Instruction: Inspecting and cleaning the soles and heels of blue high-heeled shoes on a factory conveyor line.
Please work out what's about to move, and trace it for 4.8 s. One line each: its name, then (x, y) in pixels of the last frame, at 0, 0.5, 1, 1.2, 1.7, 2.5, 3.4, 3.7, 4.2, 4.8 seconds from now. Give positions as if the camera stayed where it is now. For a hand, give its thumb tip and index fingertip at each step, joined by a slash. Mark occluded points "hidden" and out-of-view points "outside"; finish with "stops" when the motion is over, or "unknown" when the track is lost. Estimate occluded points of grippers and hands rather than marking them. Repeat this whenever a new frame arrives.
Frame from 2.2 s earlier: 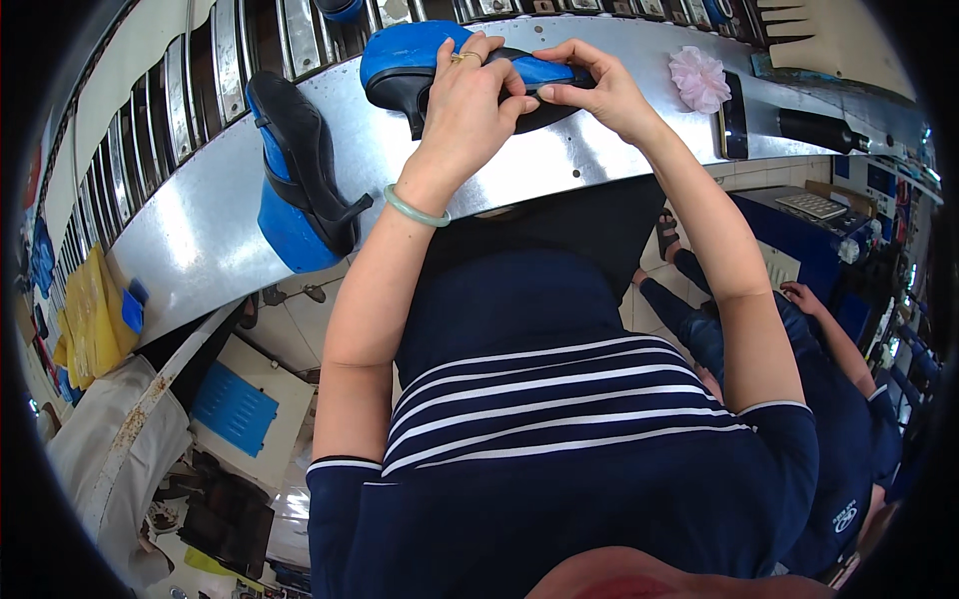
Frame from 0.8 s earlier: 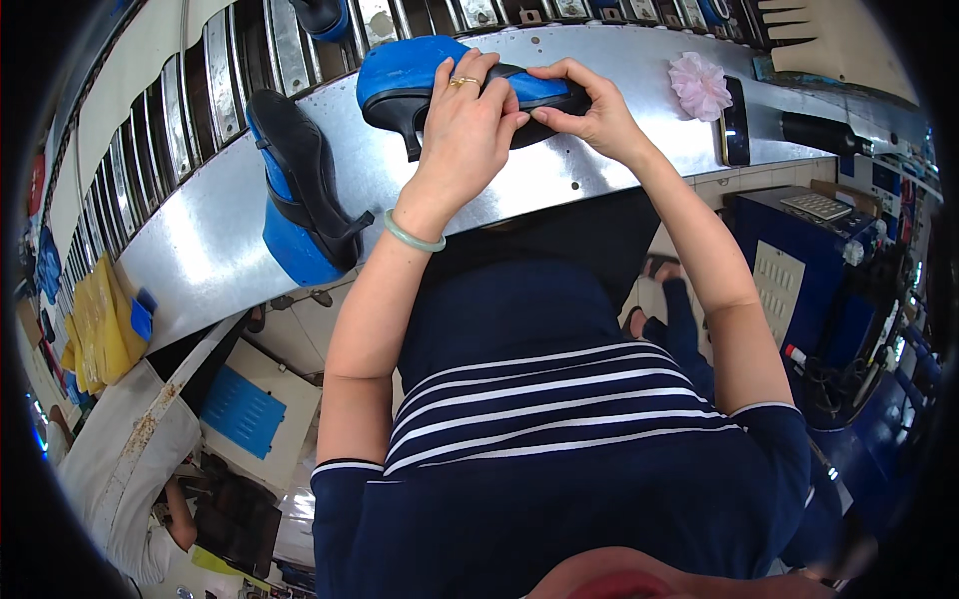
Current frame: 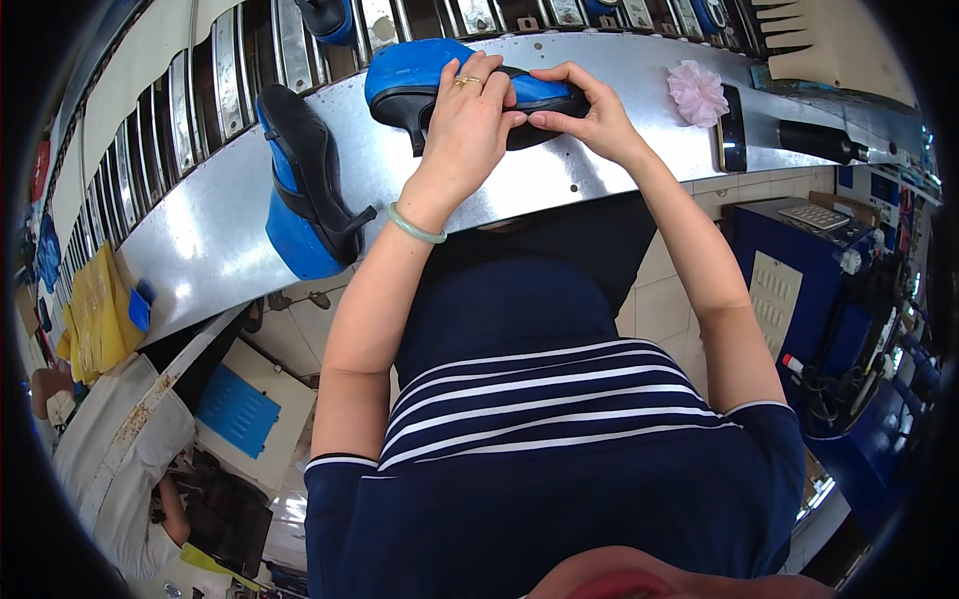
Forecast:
blue high-heeled shoe with black sole: (457, 93) (457, 92) (467, 94) (466, 95) (468, 93) (475, 97) (484, 95) (489, 94) (506, 62) (496, 106)
left hand: (518, 112)/(506, 100) (519, 116)/(507, 91) (485, 115)/(503, 63) (483, 121)/(509, 63) (507, 131)/(518, 68) (504, 99)/(512, 64) (497, 126)/(511, 63) (496, 143)/(521, 52) (563, 77)/(483, 23) (511, 45)/(463, 45)
right hand: (533, 123)/(535, 84) (536, 110)/(535, 82) (527, 113)/(527, 72) (515, 125)/(522, 71) (523, 129)/(527, 73) (524, 132)/(527, 74) (527, 107)/(515, 71) (559, 95)/(528, 69) (598, 55)/(552, 32) (524, 35)/(493, 41)

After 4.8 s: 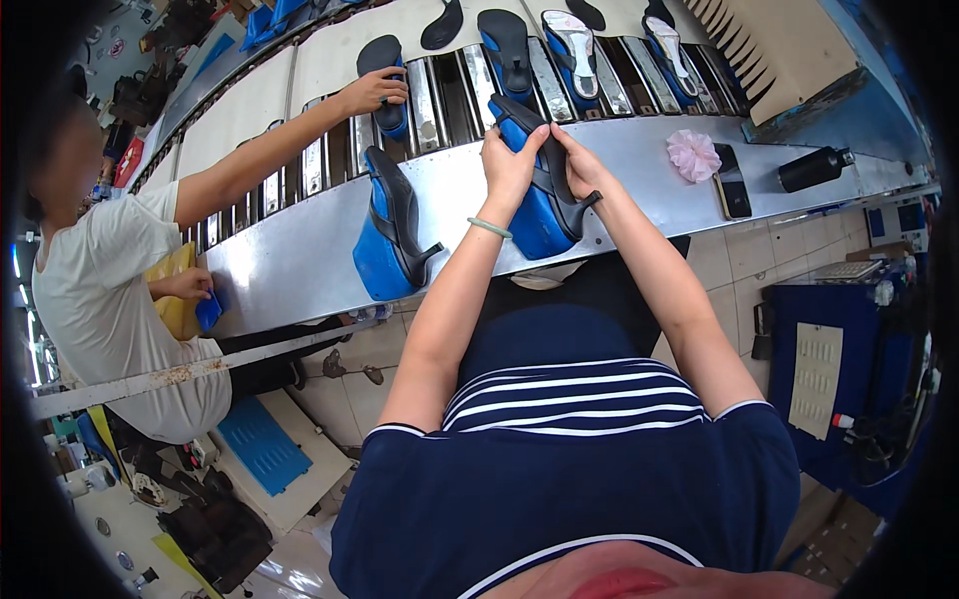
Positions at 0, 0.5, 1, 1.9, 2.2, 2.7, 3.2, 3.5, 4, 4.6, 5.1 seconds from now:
blue high-heeled shoe with black sole: (536, 180) (531, 183) (499, 162) (488, 172) (490, 172) (518, 165) (556, 177) (555, 179) (580, 180) (563, 186) (559, 130)
left hand: (543, 130)/(511, 133) (493, 113)/(506, 133) (469, 116)/(487, 118) (443, 135)/(467, 123) (448, 135)/(470, 121) (494, 140)/(494, 124) (552, 159)/(526, 130) (546, 153)/(536, 130) (567, 174)/(563, 142) (517, 178)/(544, 152) (529, 82)/(543, 81)
right hand: (553, 125)/(533, 132) (546, 123)/(524, 134) (548, 113)/(519, 119) (487, 188)/(497, 128) (492, 175)/(503, 124) (549, 143)/(543, 124) (595, 150)/(572, 141) (599, 150)/(573, 148) (627, 162)/(598, 152) (593, 163)/(570, 160) (580, 85)/(566, 94)

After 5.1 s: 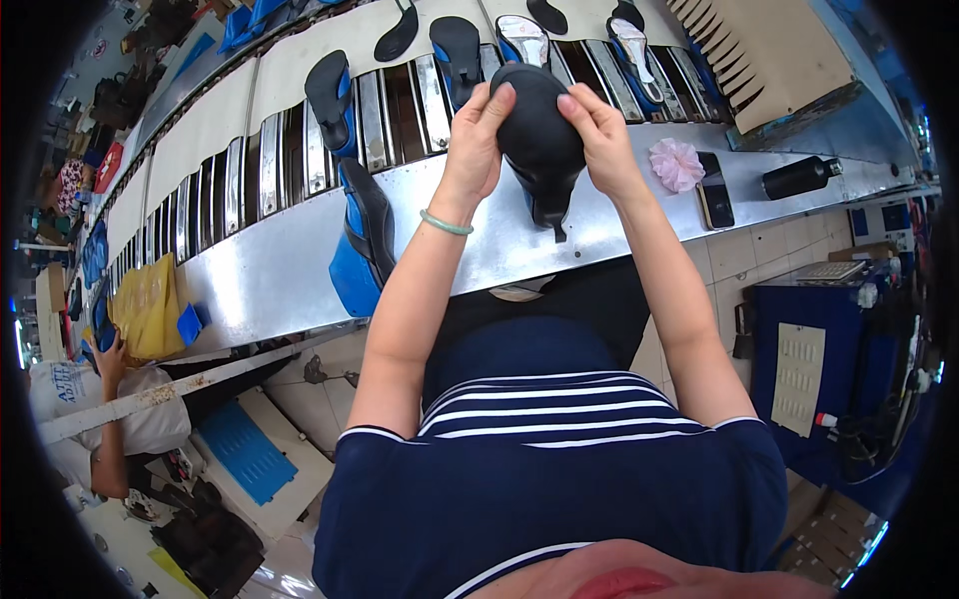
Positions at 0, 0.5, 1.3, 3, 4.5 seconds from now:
blue high-heeled shoe with black sole: (539, 145) (536, 129) (524, 120) (532, 144) (516, 145)
left hand: (510, 96)/(524, 94) (532, 86)/(521, 74) (524, 96)/(493, 64) (523, 117)/(491, 84) (470, 89)/(473, 69)
right hand: (562, 99)/(548, 108) (558, 84)/(540, 76) (539, 91)/(531, 73) (564, 102)/(541, 99) (542, 95)/(518, 91)

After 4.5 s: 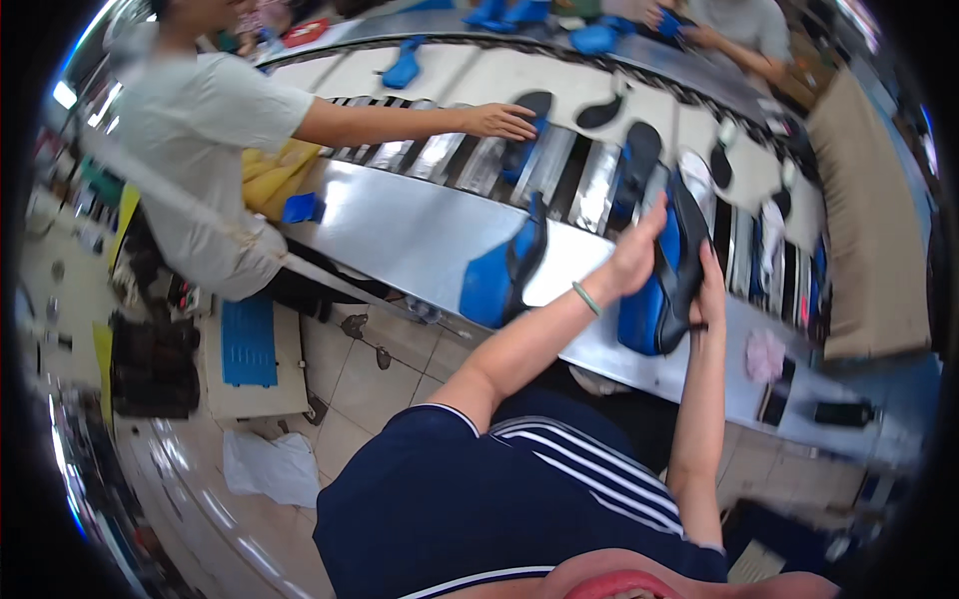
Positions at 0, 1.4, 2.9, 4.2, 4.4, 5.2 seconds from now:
blue high-heeled shoe with black sole: (668, 270) (655, 268) (636, 251) (662, 338) stops
left hand: (665, 208)/(671, 193) (650, 222)/(668, 217) (628, 199)/(628, 192) (658, 346)/(657, 305) (658, 329)/(660, 308) (671, 320)/(668, 292)
right hand: (707, 244)/(690, 230) (710, 250)/(684, 230) (656, 305)/(669, 273) (668, 351)/(694, 297) (669, 349)/(692, 296) (660, 341)/(694, 292)

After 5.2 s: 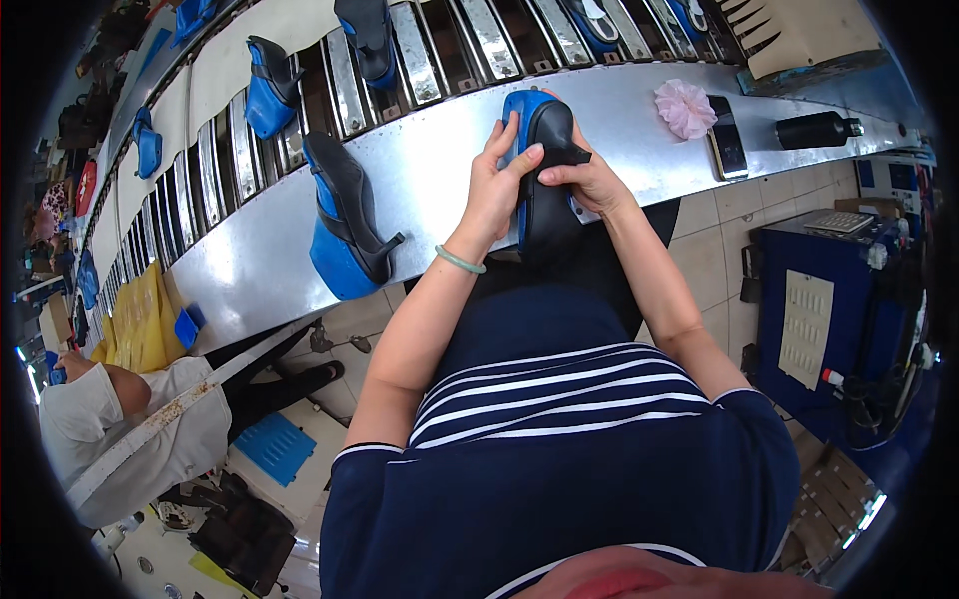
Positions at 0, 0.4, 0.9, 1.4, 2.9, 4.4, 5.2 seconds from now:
blue high-heeled shoe with black sole: (544, 172) (569, 194) (579, 177) (596, 171) (664, 95) (503, 197) (255, 335)
left hand: (540, 146)/(518, 114) (473, 136)/(495, 119) (438, 136)/(477, 128) (453, 128)/(474, 114) (533, 92)/(513, 71) (536, 135)/(496, 89) (371, 206)/(361, 148)
right hand: (542, 179)/(548, 95) (501, 174)/(518, 86) (493, 157)/(489, 97) (502, 139)/(495, 91) (503, 160)/(532, 84) (524, 92)/(518, 80) (525, 127)/(480, 56)

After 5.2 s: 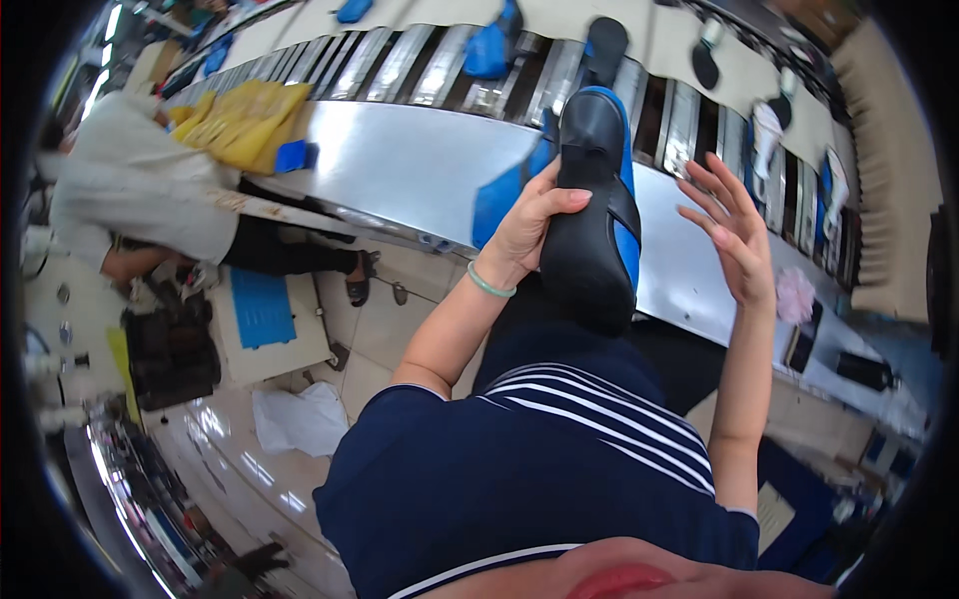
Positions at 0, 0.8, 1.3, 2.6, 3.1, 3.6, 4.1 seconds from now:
blue high-heeled shoe with black sole: (593, 207) (356, 167) (349, 136) (198, 67) stops
left hand: (582, 197)/(593, 151) (329, 174)/(372, 137) (366, 150)/(354, 105) (582, 177)/(545, 125) (554, 200)/(535, 131) (682, 66)/(667, 43) (701, 60)/(702, 56)
right hand: (715, 230)/(709, 160) (681, 230)/(676, 227) (681, 234)/(677, 231) (680, 238)/(673, 245) (674, 244)/(672, 249) (673, 238)/(669, 238) (714, 210)/(722, 198)

